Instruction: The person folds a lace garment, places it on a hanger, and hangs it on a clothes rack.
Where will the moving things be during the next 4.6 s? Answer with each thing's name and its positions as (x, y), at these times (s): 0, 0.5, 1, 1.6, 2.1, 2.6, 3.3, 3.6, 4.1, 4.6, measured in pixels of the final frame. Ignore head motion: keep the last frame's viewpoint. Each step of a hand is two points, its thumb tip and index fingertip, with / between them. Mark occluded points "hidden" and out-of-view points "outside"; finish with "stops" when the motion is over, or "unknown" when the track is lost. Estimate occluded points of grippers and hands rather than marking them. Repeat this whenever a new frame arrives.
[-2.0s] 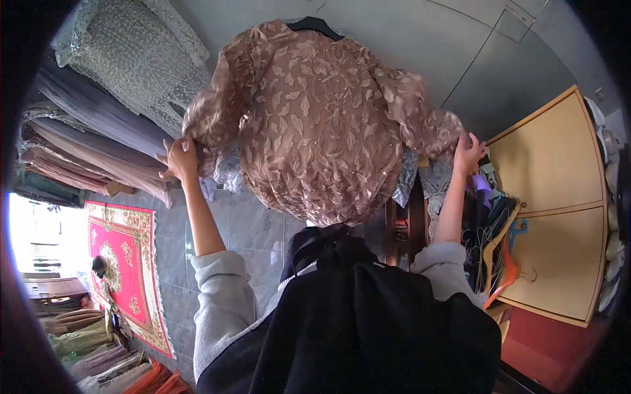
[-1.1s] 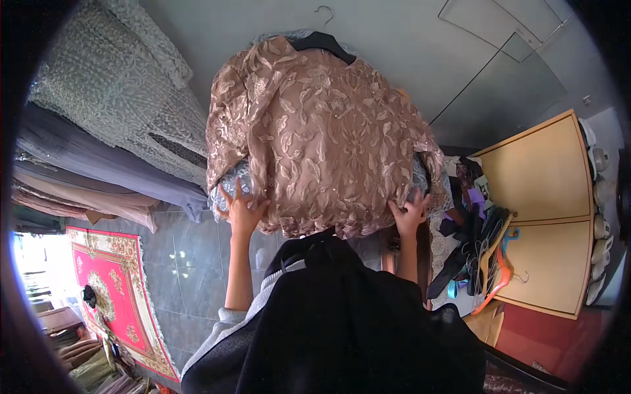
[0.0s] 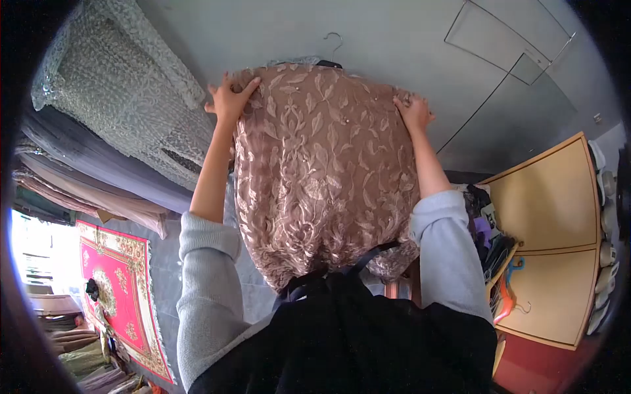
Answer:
dusty pink lace dress: (323, 167) (339, 174) (337, 178) (325, 173) (322, 171) (316, 174) (320, 176) (318, 172) (335, 147) (321, 158)
left hand: (261, 83)/(234, 75) (326, 212)/(314, 191) (320, 214)/(313, 198) (313, 214)/(302, 196) (259, 154)/(254, 157) (240, 168)/(240, 171) (252, 195)/(235, 187) (242, 195)/(232, 189) (237, 47)/(211, 41) (260, 200)/(238, 202)
right hand: (394, 100)/(405, 102) (337, 192)/(338, 172) (366, 193)/(366, 174) (417, 167)/(422, 159) (300, 162)/(300, 142) (301, 178)/(291, 165) (413, 167)/(425, 166) (399, 181)/(411, 184) (435, 51)/(439, 55) (369, 173)/(373, 163)

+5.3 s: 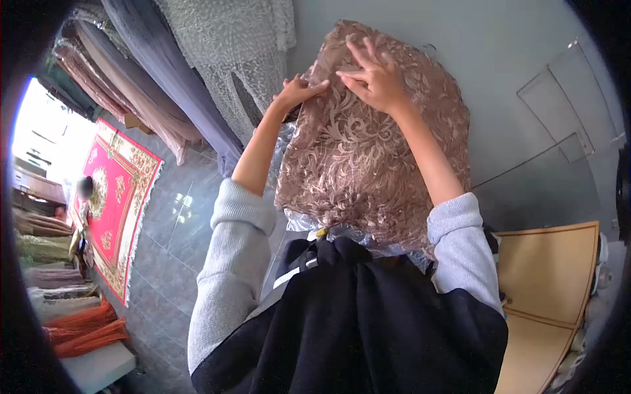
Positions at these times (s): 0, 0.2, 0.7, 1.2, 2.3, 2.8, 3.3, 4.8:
dusty pink lace dress: (375, 140) (370, 133) (379, 136) (397, 149) (401, 148) (414, 136) (412, 123) (399, 113)
black hanger with metal hook: (430, 50) (430, 50) (430, 50) (430, 50) (430, 50) (430, 50) (430, 50) (408, 38)
left hand: (327, 88)/(312, 87) (329, 87)/(322, 81) (324, 85)/(319, 81) (362, 227)/(380, 196) (359, 212)/(372, 207) (351, 220)/(368, 210) (360, 224)/(372, 209) (380, 23)/(373, 14)
right hand: (343, 82)/(341, 74) (372, 70)/(376, 71) (332, 135)/(329, 118) (389, 199)/(395, 181) (465, 191)/(470, 189) (453, 151)/(458, 138) (441, 132)/(442, 121) (419, 50)/(421, 46)

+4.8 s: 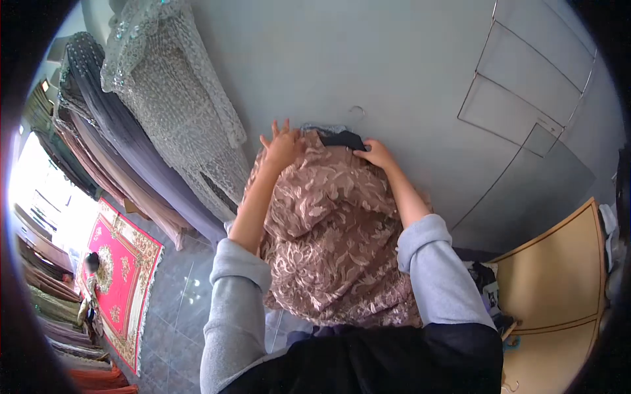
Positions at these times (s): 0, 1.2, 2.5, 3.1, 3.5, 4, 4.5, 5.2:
dusty pink lace dress: (335, 227) (304, 312) (282, 362) outside outside outside outside outside
black hanger with metal hook: (344, 139) (344, 201) (313, 361) outside outside outside outside outside
left hand: (303, 142)/(298, 132) (239, 250)/(239, 241) (229, 358)/(225, 360) outside outside outside outside outside
right hand: (352, 153)/(358, 144) (374, 241)/(393, 216) (360, 383)/(352, 383) outside outside outside outside outside

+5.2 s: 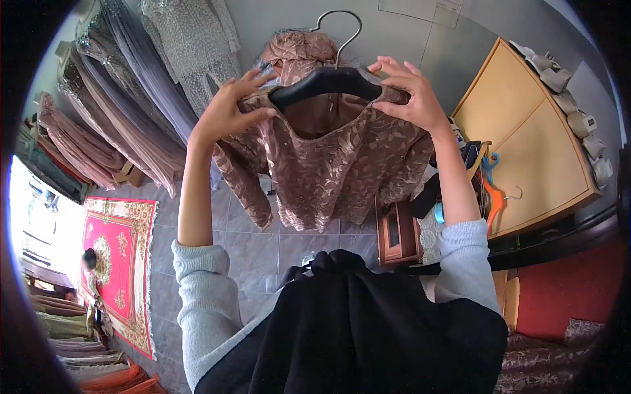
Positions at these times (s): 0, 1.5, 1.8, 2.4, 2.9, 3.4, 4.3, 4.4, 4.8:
dusty pink lace dress: (320, 163) (303, 162) (299, 163) (330, 194) (355, 197) (328, 178) (295, 85) (298, 87) (303, 119)
black hanger with metal hook: (330, 80) (305, 86) (296, 85) (351, 128) (355, 140) (337, 122) outside (291, 1) (300, 17)
left hand: (273, 116)/(274, 88) (263, 132)/(265, 105) (279, 131)/(271, 101) (348, 193)/(341, 157) (308, 137)/(310, 120) (271, 132)/(267, 115) (240, 26)/(238, 17) (245, 25)/(242, 16) (249, 43)/(244, 33)
right hand: (377, 107)/(380, 89) (314, 96)/(310, 83) (304, 85)/(317, 75) (346, 146)/(350, 139) (379, 171)/(368, 159) (389, 147)/(405, 127) (345, 20)/(360, 8) (347, 22)/(362, 10) (349, 46)/(366, 33)

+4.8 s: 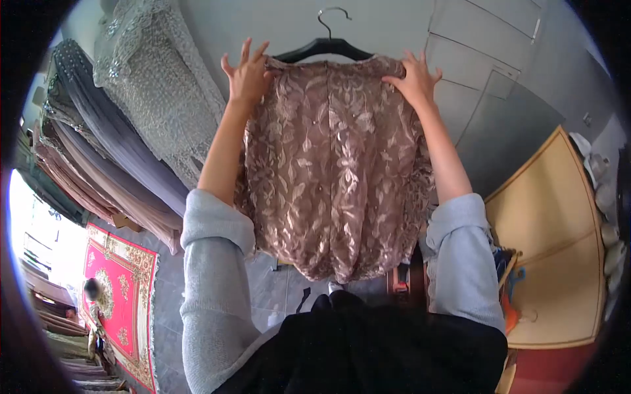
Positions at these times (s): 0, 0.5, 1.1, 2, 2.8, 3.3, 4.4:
dusty pink lace dress: (333, 167) (333, 161) (330, 154) (324, 152) (308, 153) (316, 162) (328, 171)
black hanger with metal hook: (327, 46) (329, 92) stops
left hand: (270, 72)/(264, 61) (294, 100)/(289, 91) (329, 181)/(319, 159) (295, 185)/(272, 167) (265, 186)/(257, 187) (261, 189)/(255, 191) (260, 219)/(254, 215)
right hand: (383, 80)/(400, 65) (363, 110)/(374, 104) (366, 170)/(363, 161) (325, 153)/(319, 143) (311, 124)/(316, 111) (283, 177)/(278, 165) (393, 211)/(399, 212)

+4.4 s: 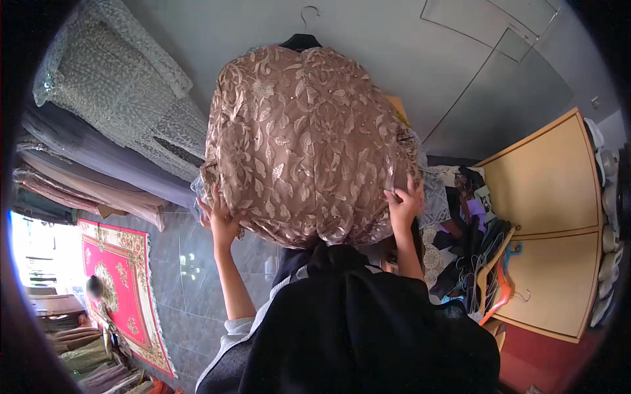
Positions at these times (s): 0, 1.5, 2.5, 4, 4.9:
dusty pink lace dress: (311, 148) (305, 137) (302, 144) (309, 145) (293, 132)
left hand: (242, 215)/(234, 211) (225, 142)/(212, 146) (216, 118)/(216, 118) (236, 200)/(218, 191) (207, 82)/(205, 79)
right hand: (385, 192)/(392, 192) (321, 132)/(316, 116) (262, 216)/(251, 206) (388, 179)/(397, 171) (367, 64)/(390, 56)

